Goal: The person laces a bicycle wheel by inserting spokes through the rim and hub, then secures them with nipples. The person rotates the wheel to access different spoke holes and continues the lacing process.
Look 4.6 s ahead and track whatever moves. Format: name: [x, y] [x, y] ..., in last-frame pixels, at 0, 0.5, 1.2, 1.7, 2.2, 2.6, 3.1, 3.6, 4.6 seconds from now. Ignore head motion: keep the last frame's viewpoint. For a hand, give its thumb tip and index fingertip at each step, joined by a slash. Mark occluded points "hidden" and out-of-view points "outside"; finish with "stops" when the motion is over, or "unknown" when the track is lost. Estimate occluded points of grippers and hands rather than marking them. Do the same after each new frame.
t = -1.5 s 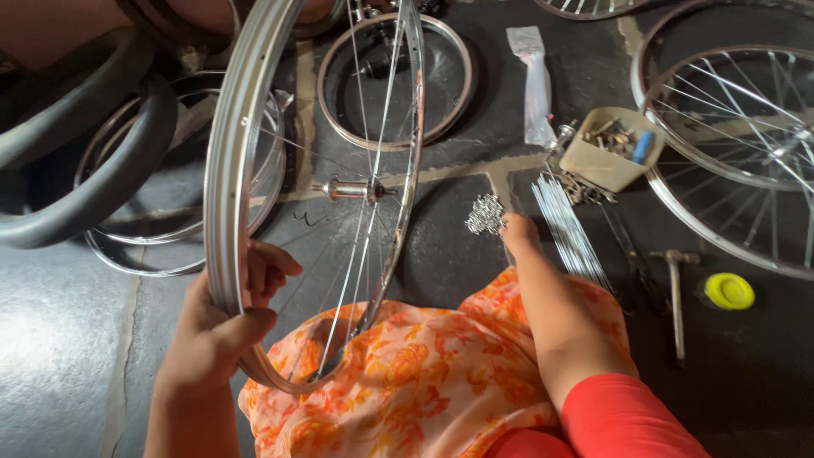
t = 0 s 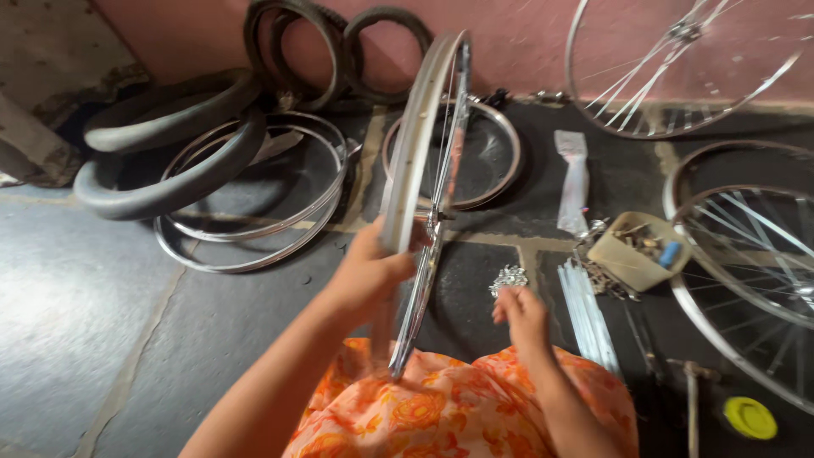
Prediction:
partly laced silver bicycle wheel: [427, 214] [442, 227] [446, 234] [438, 234] [437, 232] [432, 223] [389, 228] [316, 238] [366, 277]
left hand: [411, 267]/[422, 238] [482, 273]/[501, 266] [488, 281]/[488, 291] [479, 285]/[483, 294] [477, 279]/[488, 284] [445, 260]/[453, 242] [348, 289]/[367, 239] outside/[197, 428] outside
right hand: [506, 292]/[500, 296] [477, 379]/[472, 377] [484, 400]/[480, 396] [470, 411]/[469, 406] [465, 400]/[464, 396] [436, 385]/[436, 379] [488, 346]/[485, 348] [472, 275]/[475, 272] [466, 259]/[477, 250]

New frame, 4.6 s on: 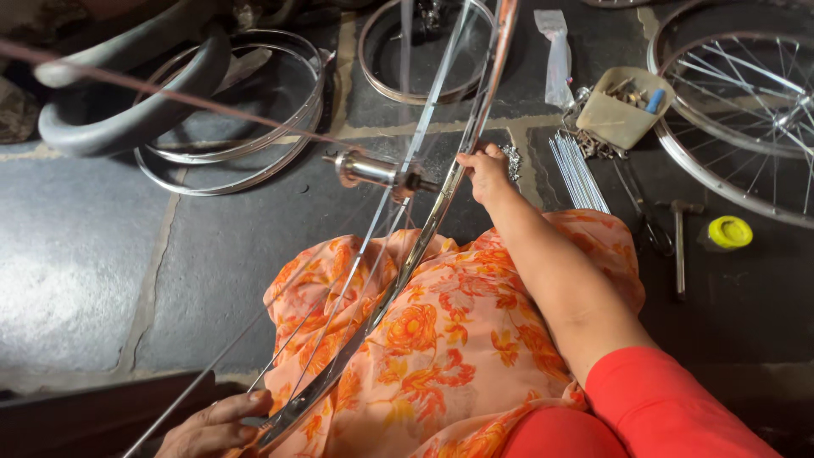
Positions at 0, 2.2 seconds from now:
partly laced silver bicycle wheel: [362, 172] [353, 208]
right hand: [458, 155]/[468, 144] [485, 122]/[494, 113]

